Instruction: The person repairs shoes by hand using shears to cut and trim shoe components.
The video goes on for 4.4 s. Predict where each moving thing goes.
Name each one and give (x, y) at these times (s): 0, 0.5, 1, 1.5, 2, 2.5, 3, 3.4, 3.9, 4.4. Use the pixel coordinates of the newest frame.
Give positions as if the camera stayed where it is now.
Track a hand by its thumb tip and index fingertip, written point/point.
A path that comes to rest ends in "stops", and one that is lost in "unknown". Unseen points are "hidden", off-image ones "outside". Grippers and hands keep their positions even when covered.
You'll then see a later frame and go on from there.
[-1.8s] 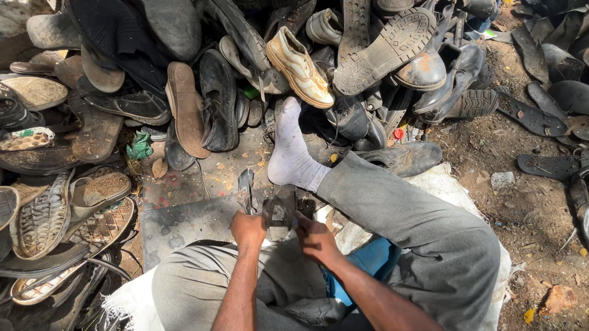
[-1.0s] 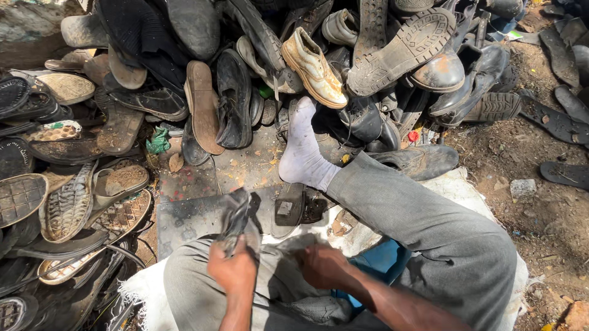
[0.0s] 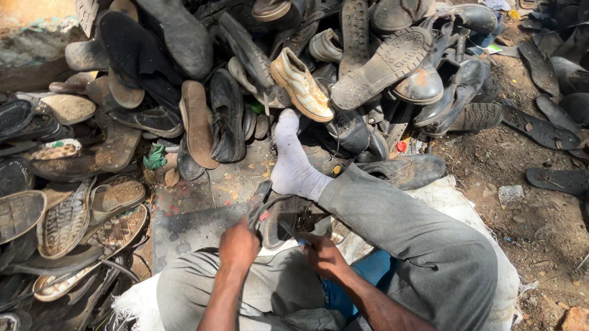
blue-handled knife: (294, 235) (288, 223) (301, 219) (289, 215) (291, 216) (298, 204) (299, 211) (291, 223) (284, 212) (272, 210)
worn dark shoe with loose sole: (265, 213) (274, 223) (253, 232) hidden hidden hidden hidden hidden hidden hidden
black lace-up shoe: (226, 115) (226, 115) (226, 115) (226, 115) (222, 111) (205, 117) (251, 196) (249, 207) (247, 202) (244, 204)
left hand: (250, 235)/(246, 226) (420, 233)/(417, 172) (233, 233)/(231, 239) (220, 150)/(209, 145) (235, 151)/(217, 143) (217, 153)/(211, 155) (248, 222)/(236, 211) (249, 219)/(237, 208) (259, 216)/(251, 209) (257, 217)/(252, 212)
right hand: (305, 246)/(299, 235) (304, 242)/(300, 235) (308, 233)/(306, 218) (301, 232)/(300, 221) (301, 236)/(297, 226) (309, 224)/(307, 211) (311, 229)/(307, 215) (305, 241)/(303, 223) (295, 221)/(287, 207) (287, 218)/(275, 205)

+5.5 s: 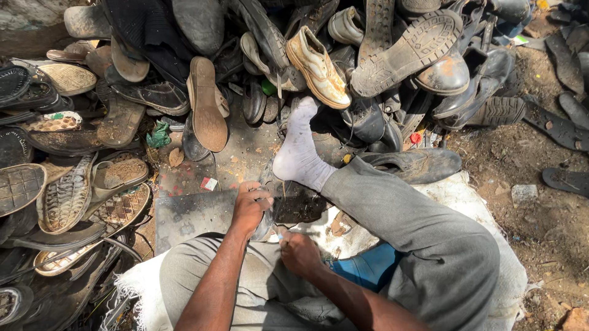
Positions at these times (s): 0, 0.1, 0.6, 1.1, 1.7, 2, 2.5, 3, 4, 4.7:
blue-handled knife: (280, 237) (281, 239) (306, 242) (310, 244) (338, 258) (327, 243) (326, 260) (335, 255) (312, 234) (292, 208)
black lace-up shoe: (268, 202) (268, 207) (293, 204) (300, 206) (319, 199) (318, 200) (314, 201) (324, 207) (327, 211) (267, 214)
left hand: (270, 202)/(268, 197) (272, 200)/(270, 196) (291, 224)/(283, 215) (301, 232)/(290, 228) (331, 217)/(323, 211) (332, 218)/(327, 216) (327, 207)/(321, 206) (332, 223)/(323, 196) (324, 215)/(310, 186) (284, 206)/(276, 205)
right hand: (283, 242)/(283, 245) (287, 250)/(286, 249) (312, 257)/(310, 249) (314, 253)/(313, 237) (343, 264)/(341, 262) (328, 251)/(333, 256) (327, 272)/(327, 252) (332, 263)/(330, 255) (301, 239)/(297, 242) (291, 211)/(301, 220)

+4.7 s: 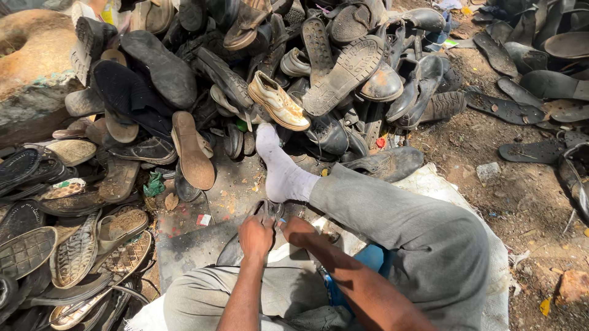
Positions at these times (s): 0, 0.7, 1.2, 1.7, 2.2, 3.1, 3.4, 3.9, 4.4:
blue-handled knife: (281, 222) (271, 237) (276, 239) (290, 225) (292, 250) (295, 242) (269, 217) (266, 243) (268, 257)
black lace-up shoe: (253, 228) (241, 219) (253, 215) (266, 210) (266, 209) (249, 219) (248, 220) (235, 226) (240, 260)
left hand: (270, 219)/(263, 219) (258, 211)/(254, 214) (254, 247)/(245, 239) (279, 221)/(278, 223) (281, 225)/(278, 226) (267, 229)/(259, 222) (255, 235)/(245, 236) (247, 245)/(239, 250) (259, 271)/(256, 269)
right hand: (279, 224)/(291, 232) (274, 259)/(281, 263) (278, 248)/(284, 251) (287, 228)/(290, 235) (296, 260)/(302, 275) (299, 256)/(296, 268) (276, 223)/(278, 225) (278, 244)/(280, 248) (286, 260)/(285, 261)

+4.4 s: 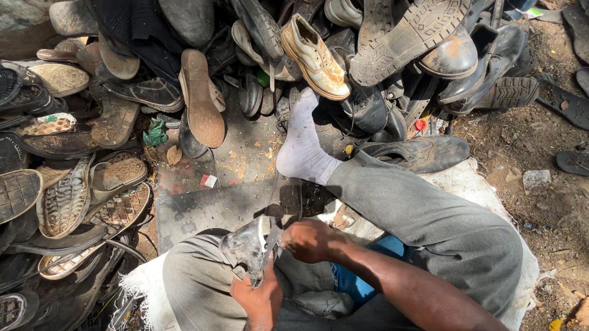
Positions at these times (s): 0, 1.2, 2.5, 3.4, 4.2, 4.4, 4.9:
blue-handled knife: (278, 241) (312, 219) (322, 201) (437, 181) (388, 184) (348, 186) (272, 199)
black lace-up shoe: (250, 245) (273, 182) (280, 203) hidden hidden hidden hidden
dusty gray-black leather shoe: (421, 154) (421, 154) (421, 154) (426, 151) (258, 175) (254, 169) (256, 177)
left hand: (269, 260)/(265, 256) (301, 224)/(265, 185) (268, 202)/(263, 213) (400, 134)/(399, 135) (241, 183)/(230, 182) (253, 197)/(244, 196) (254, 202)/(253, 198)
right hand: (296, 248)/(295, 249) (322, 232)/(320, 223) (328, 215)/(323, 201) (424, 198)/(432, 181) (383, 209)/(386, 189) (351, 215)/(349, 196) (280, 209)/(276, 195)

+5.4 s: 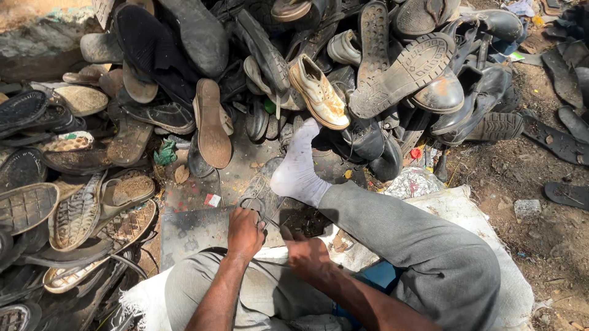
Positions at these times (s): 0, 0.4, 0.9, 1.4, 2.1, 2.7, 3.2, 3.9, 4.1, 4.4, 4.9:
blue-handled knife: (277, 227) (278, 231) (285, 231) (291, 254) (312, 265) (311, 275) (324, 251) (313, 235) (313, 235) (305, 245) (294, 250)
dusty gray-black leather shoe: (260, 195) (264, 196) (272, 198) (278, 203) (304, 210) (320, 220) (291, 220) (283, 227) (282, 232) (270, 227) (276, 226)
left hand: (260, 227)/(256, 223) (262, 224)/(256, 225) (273, 232)/(267, 230) (284, 225)/(277, 229) (316, 225)/(319, 224) (316, 243)/(318, 232) (322, 239)/(317, 238) (309, 216)/(307, 214) (309, 217)/(306, 216) (297, 215)/(294, 217) (290, 236)/(280, 222)
right hand: (287, 246)/(286, 237) (297, 253)/(289, 236) (302, 255)/(294, 232) (298, 270)/(297, 262) (315, 263)/(313, 256) (309, 283)/(307, 285) (328, 258)/(331, 254) (311, 238)/(313, 232) (315, 238)/(315, 236) (305, 250)/(305, 254) (293, 260)/(295, 265)

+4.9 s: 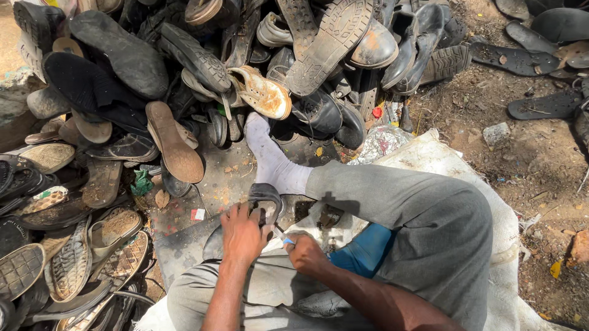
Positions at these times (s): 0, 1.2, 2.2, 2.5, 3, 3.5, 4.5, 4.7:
blue-handled knife: (283, 236) (283, 215) (289, 222) (309, 260) (310, 247) (302, 283) (293, 214) (295, 217)
dusty gray-black leather shoe: (247, 217) (264, 205) (266, 199) (276, 202) (286, 211) (282, 211) (267, 218) (267, 215)
left hand: (268, 223)/(256, 213) (271, 199)/(265, 199) (277, 203)/(274, 215) (283, 204)/(284, 203) (279, 203)/(284, 218) (263, 210)/(265, 224) (261, 198)/(255, 202) (260, 198)/(254, 204)
right hand: (283, 245)/(287, 250) (287, 222)/(286, 218) (292, 229)/(293, 228) (312, 269)/(311, 268) (310, 252)/(306, 256) (312, 298)/(311, 295) (294, 222)/(295, 216) (287, 218)/(284, 213)

